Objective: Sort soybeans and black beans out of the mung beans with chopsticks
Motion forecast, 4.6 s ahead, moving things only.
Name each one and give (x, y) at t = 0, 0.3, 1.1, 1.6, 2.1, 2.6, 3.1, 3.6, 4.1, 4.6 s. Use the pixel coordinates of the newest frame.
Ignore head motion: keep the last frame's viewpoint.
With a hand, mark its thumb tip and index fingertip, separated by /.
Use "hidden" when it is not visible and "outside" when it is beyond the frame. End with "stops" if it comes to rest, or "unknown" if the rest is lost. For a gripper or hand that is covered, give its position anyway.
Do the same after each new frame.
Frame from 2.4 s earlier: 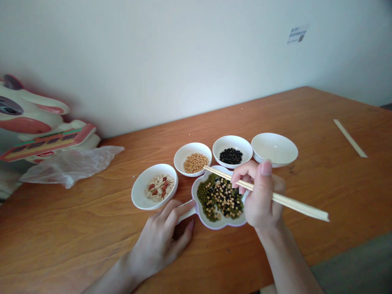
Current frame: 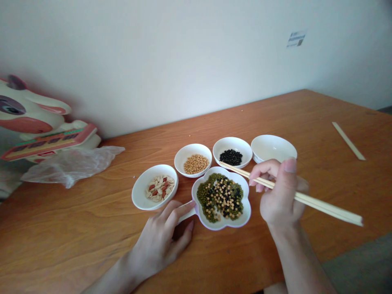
pair of wooden chopsticks: (289, 194) (261, 194) (273, 194) (262, 194) (267, 194) (256, 197) (254, 197) (251, 193) stops
right hand: (290, 159)/(251, 184) (252, 172)/(237, 199) (268, 167)/(241, 196) (262, 168)/(230, 188) (260, 166)/(236, 190) (247, 172)/(234, 201) (243, 173)/(231, 199) (242, 170)/(229, 199) stops

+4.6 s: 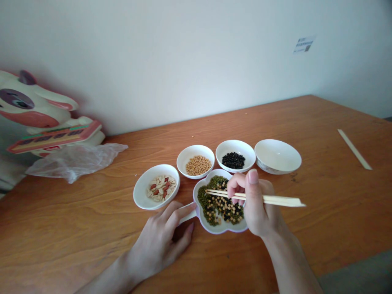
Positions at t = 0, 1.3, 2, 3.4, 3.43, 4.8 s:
pair of wooden chopsticks: (255, 198) (256, 200) (256, 201) (298, 212) (297, 211) (268, 201)
right hand: (248, 174)/(233, 203) (249, 175)/(233, 204) (247, 175)/(233, 203) (326, 191)/(253, 199) (323, 190)/(253, 200) (271, 177)/(244, 204)

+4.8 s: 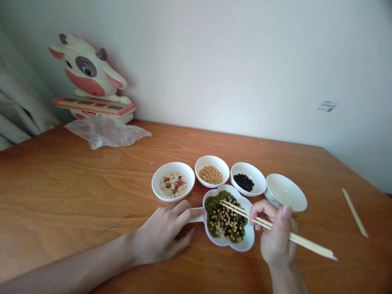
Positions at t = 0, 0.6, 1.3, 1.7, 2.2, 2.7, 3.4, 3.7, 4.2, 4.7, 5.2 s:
pair of wooden chopsticks: (278, 230) (273, 228) (296, 244) (283, 237) (273, 229) (275, 231) (273, 236) (276, 236) stops
right hand: (288, 210)/(251, 226) (282, 208)/(248, 224) (324, 233)/(260, 227) (333, 244)/(256, 219) (286, 209)/(242, 212) (282, 207)/(246, 213) (273, 212)/(246, 227) (278, 214)/(248, 228) (279, 212)/(247, 226) (277, 210)/(248, 226) (278, 210)/(250, 228)

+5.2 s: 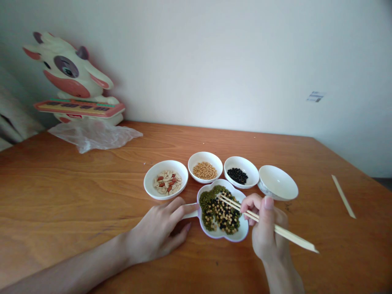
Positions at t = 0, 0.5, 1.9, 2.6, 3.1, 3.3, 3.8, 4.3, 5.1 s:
pair of wooden chopsticks: (268, 223) (272, 227) (282, 225) (271, 222) (278, 226) (283, 231) (275, 225) (275, 229) (283, 225)
right hand: (267, 199)/(243, 218) (274, 203)/(243, 217) (283, 201)/(248, 210) (269, 200)/(244, 215) (280, 202)/(246, 215) (293, 207)/(248, 213) (287, 205)/(241, 207) (286, 207)/(247, 227) (291, 201)/(254, 223)

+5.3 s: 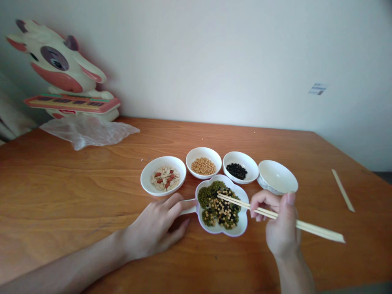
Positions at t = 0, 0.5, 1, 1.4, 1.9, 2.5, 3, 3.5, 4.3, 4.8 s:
pair of wooden chopsticks: (280, 218) (269, 211) (271, 214) (268, 213) (268, 214) (266, 215) (270, 217) (271, 217) (264, 216) (264, 216)
right hand: (292, 195)/(252, 215) (276, 190)/(243, 211) (281, 193)/(245, 212) (270, 191)/(242, 212) (268, 190)/(242, 212) (266, 193)/(240, 213) (272, 195)/(242, 213) (271, 196)/(244, 216) (267, 195)/(237, 212) (265, 195)/(236, 213)

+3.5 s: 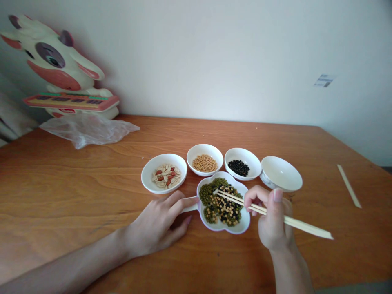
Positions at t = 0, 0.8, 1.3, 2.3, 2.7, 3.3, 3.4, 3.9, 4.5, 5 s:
pair of wooden chopsticks: (274, 215) (268, 214) (268, 214) (270, 215) (277, 219) (310, 229) (300, 220) (275, 211) (273, 209) (272, 209)
right hand: (275, 193)/(247, 213) (271, 193)/(239, 209) (269, 192)/(239, 210) (274, 194)/(242, 211) (284, 199)/(245, 212) (360, 217)/(271, 205) (328, 203)/(260, 207) (282, 190)/(246, 207) stops

